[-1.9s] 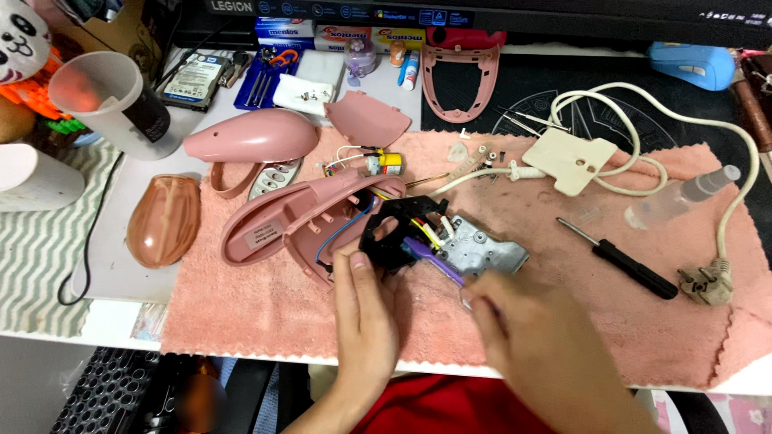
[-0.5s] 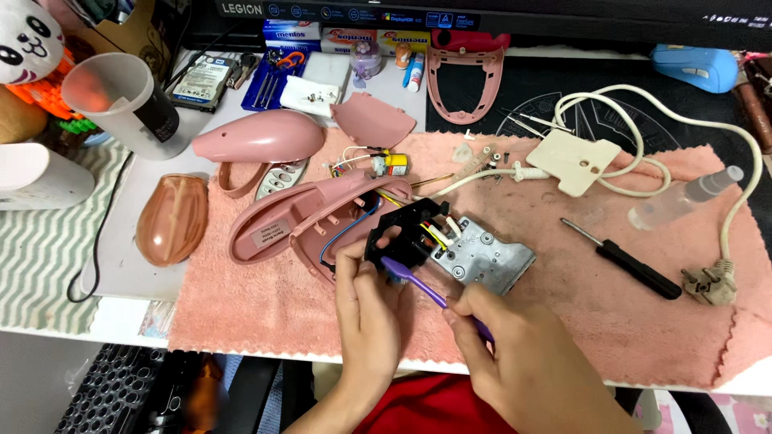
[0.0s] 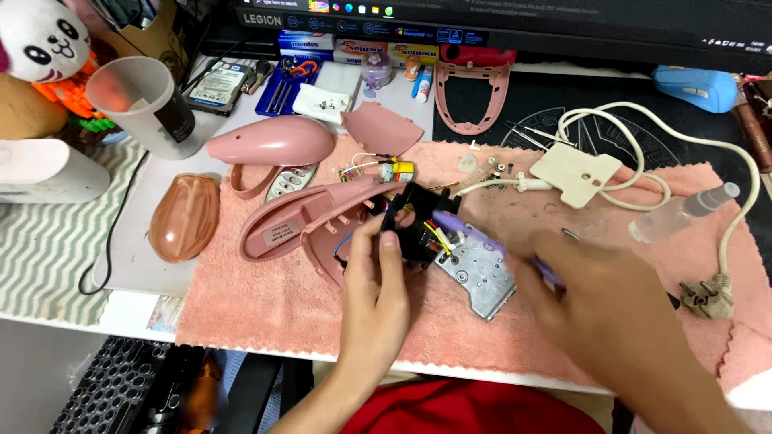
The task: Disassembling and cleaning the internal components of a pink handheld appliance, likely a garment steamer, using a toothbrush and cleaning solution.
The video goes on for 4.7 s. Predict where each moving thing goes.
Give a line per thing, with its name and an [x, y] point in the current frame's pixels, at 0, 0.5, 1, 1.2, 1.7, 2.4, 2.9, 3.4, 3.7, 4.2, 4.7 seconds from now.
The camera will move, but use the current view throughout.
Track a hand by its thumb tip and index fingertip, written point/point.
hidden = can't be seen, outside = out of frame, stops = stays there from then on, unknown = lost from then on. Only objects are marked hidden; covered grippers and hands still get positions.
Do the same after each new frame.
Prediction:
purple toothbrush: [507, 251] [514, 237] [501, 188] [490, 156] [503, 195] [472, 282] [439, 322] [408, 323] [371, 337] [368, 333] [376, 339]
black plastic inner cover: [419, 222] [433, 212] [446, 203] [447, 203] [441, 205] [422, 255] [419, 252] [423, 258] stops
silver metal heating block: [480, 275] [484, 270] [492, 265] [492, 265] [492, 265] [498, 250] [499, 264] [495, 270] stops
left hand: [387, 237]/[402, 217] [408, 223]/[421, 209] [415, 202]/[429, 201] [417, 203]/[429, 207] [414, 213]/[425, 189] [388, 253]/[396, 231] [377, 254]/[396, 230] [356, 251]/[399, 234] [340, 258]/[392, 237] [334, 257]/[389, 238] [335, 254]/[390, 239]
right hand: [516, 263]/[521, 264] [526, 250]/[522, 248] [559, 180]/[541, 192] [563, 136]/[548, 169] [578, 175]/[548, 190] [477, 303]/[457, 277] [428, 296]/[411, 246] [418, 283]/[384, 317] [382, 297]/[352, 340] [371, 303]/[340, 343] [372, 333]/[357, 380]

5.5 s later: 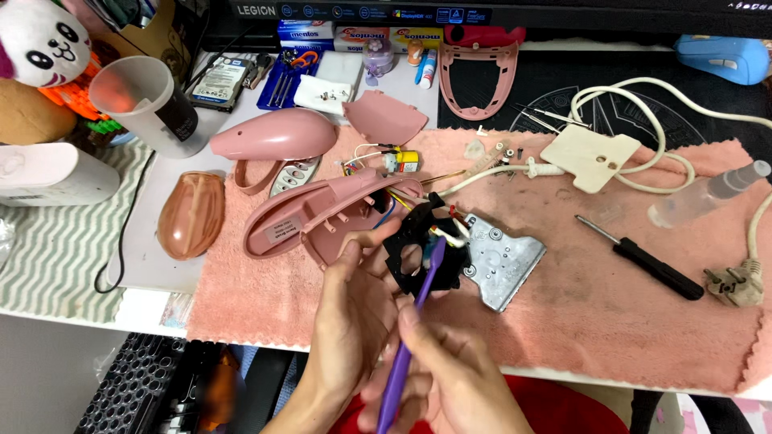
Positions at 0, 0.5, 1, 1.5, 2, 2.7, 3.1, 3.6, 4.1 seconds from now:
purple toothbrush: [408, 333] [412, 338] [396, 338] [393, 322] [471, 337] [689, 249] [663, 236] stops
black plastic inner cover: [423, 248] [422, 247] [426, 247] [432, 246] [432, 233] [441, 211] [444, 200] [459, 211] [483, 243]
left hand: [352, 246]/[395, 225] [373, 247]/[396, 230] [381, 249]/[398, 229] [386, 250]/[401, 228] [417, 258]/[420, 196] [430, 259]/[447, 160] [414, 244]/[453, 145] [438, 253]/[507, 165] [459, 275]/[520, 196]
right hand: [402, 314]/[380, 352] [415, 311]/[385, 354] [393, 331]/[376, 380] [388, 328]/[374, 370] [504, 366]/[464, 360] [689, 266]/[694, 242] [658, 246]/[663, 227] [534, 308]/[555, 236] [489, 311]/[546, 202]

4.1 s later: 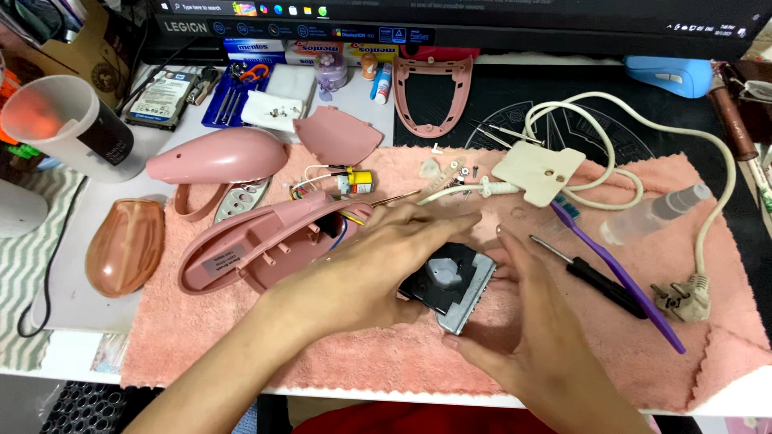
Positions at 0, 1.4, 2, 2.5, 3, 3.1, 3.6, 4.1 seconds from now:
black plastic inner cover: [439, 276] [434, 256] [441, 251] [438, 256] [437, 257] [436, 257] [437, 253] [435, 272]
silver metal heating block: [466, 295] [462, 288] [467, 279] [465, 287] [465, 289] [466, 289] [460, 286] [455, 310]
pink steamer main housing: [261, 242] [261, 242] [261, 242] [261, 242] [261, 242] [261, 242] [273, 239] [284, 233]
left hand: [416, 308]/[474, 227] [367, 289]/[399, 240] [364, 249]/[381, 243] [354, 243]/[401, 232] [339, 258]/[379, 261] [351, 264]/[403, 247] [289, 257]/[278, 215] [292, 247]/[275, 227]
right hand: [448, 346]/[501, 231] [437, 313]/[437, 222] [439, 295]/[434, 214] [439, 297]/[429, 220] [434, 293]/[435, 218] [434, 293]/[435, 219] [440, 297]/[433, 223] [427, 328]/[443, 241]

